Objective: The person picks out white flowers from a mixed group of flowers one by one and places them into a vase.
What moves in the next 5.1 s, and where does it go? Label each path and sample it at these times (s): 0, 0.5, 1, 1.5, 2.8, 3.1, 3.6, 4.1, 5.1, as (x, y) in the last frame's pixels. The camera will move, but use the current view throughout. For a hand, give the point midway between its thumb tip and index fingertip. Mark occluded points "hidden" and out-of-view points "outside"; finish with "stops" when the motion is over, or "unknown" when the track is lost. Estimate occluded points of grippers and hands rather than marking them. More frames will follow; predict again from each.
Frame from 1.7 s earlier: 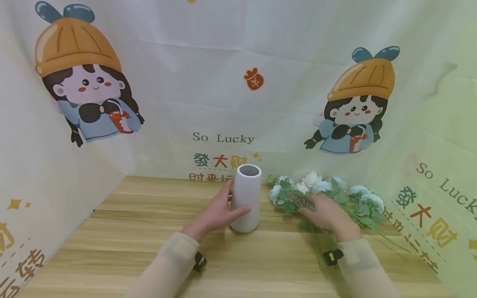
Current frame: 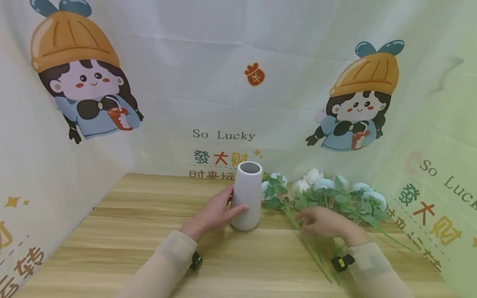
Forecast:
pale blue flower sprig with long stem: (285, 208) (271, 205) stops
white rose with short stem: (305, 198) (305, 198) (305, 201) (304, 198) (306, 192) (306, 185) (306, 175) (305, 161) (290, 137)
right hand: (287, 217) (301, 218) (302, 224) (301, 221) (300, 211) (299, 206) (298, 197) (296, 190) (281, 168)

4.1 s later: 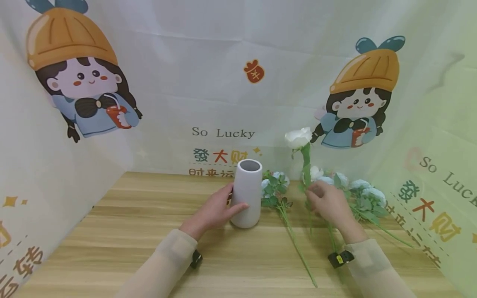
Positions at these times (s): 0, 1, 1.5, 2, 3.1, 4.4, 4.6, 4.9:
white rose with short stem: (306, 159) (291, 135) (282, 124) (312, 130) (282, 138) (248, 157) stops
right hand: (296, 188) (281, 166) (271, 159) (275, 150) (253, 162) (259, 160) (260, 160) (261, 164)

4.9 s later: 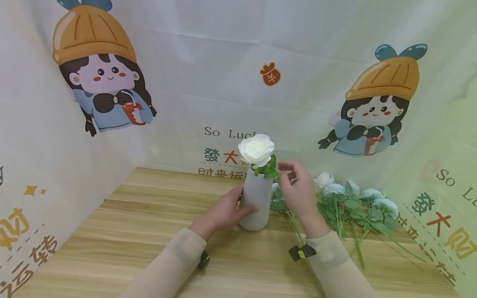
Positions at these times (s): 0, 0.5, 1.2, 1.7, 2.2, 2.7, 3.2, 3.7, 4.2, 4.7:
pale blue flower sprig with leafy stem: (336, 207) (336, 207) (336, 205) (336, 205) (338, 206) (343, 202) (339, 193) (327, 189) (305, 195) (297, 206)
right hand: (273, 167) (277, 176) (311, 184) (327, 212) (326, 211) (330, 214) (328, 207) (318, 202) (300, 202) (291, 210)

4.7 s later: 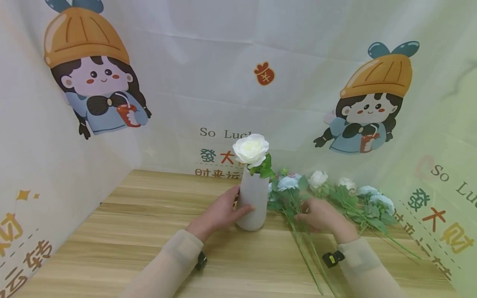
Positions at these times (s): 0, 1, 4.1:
pale blue flower sprig with leafy stem: (294, 204) (302, 209) (302, 209)
right hand: (288, 209) (295, 212) (336, 211)

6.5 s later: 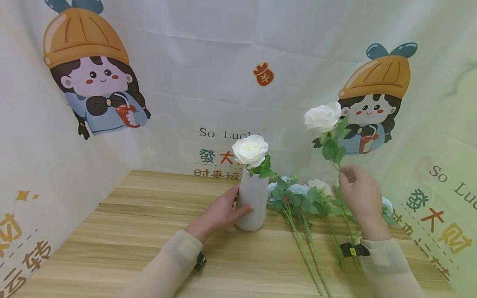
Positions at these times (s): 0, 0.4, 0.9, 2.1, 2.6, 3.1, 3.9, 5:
white rose with long stem: (332, 141) (338, 139) (339, 137) (364, 130) (375, 138) (354, 132) (280, 128) (242, 124)
right hand: (329, 170) (326, 167) (322, 163) (303, 148) (299, 146) (289, 151) (262, 161) (251, 172)

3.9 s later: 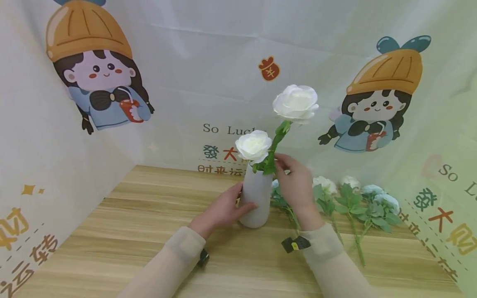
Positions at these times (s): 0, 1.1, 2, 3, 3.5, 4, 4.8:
white rose with long stem: (285, 125) (246, 120) (240, 119) stops
right hand: (266, 158) (255, 169) (271, 168) (308, 179) (319, 197) (325, 213) (325, 213)

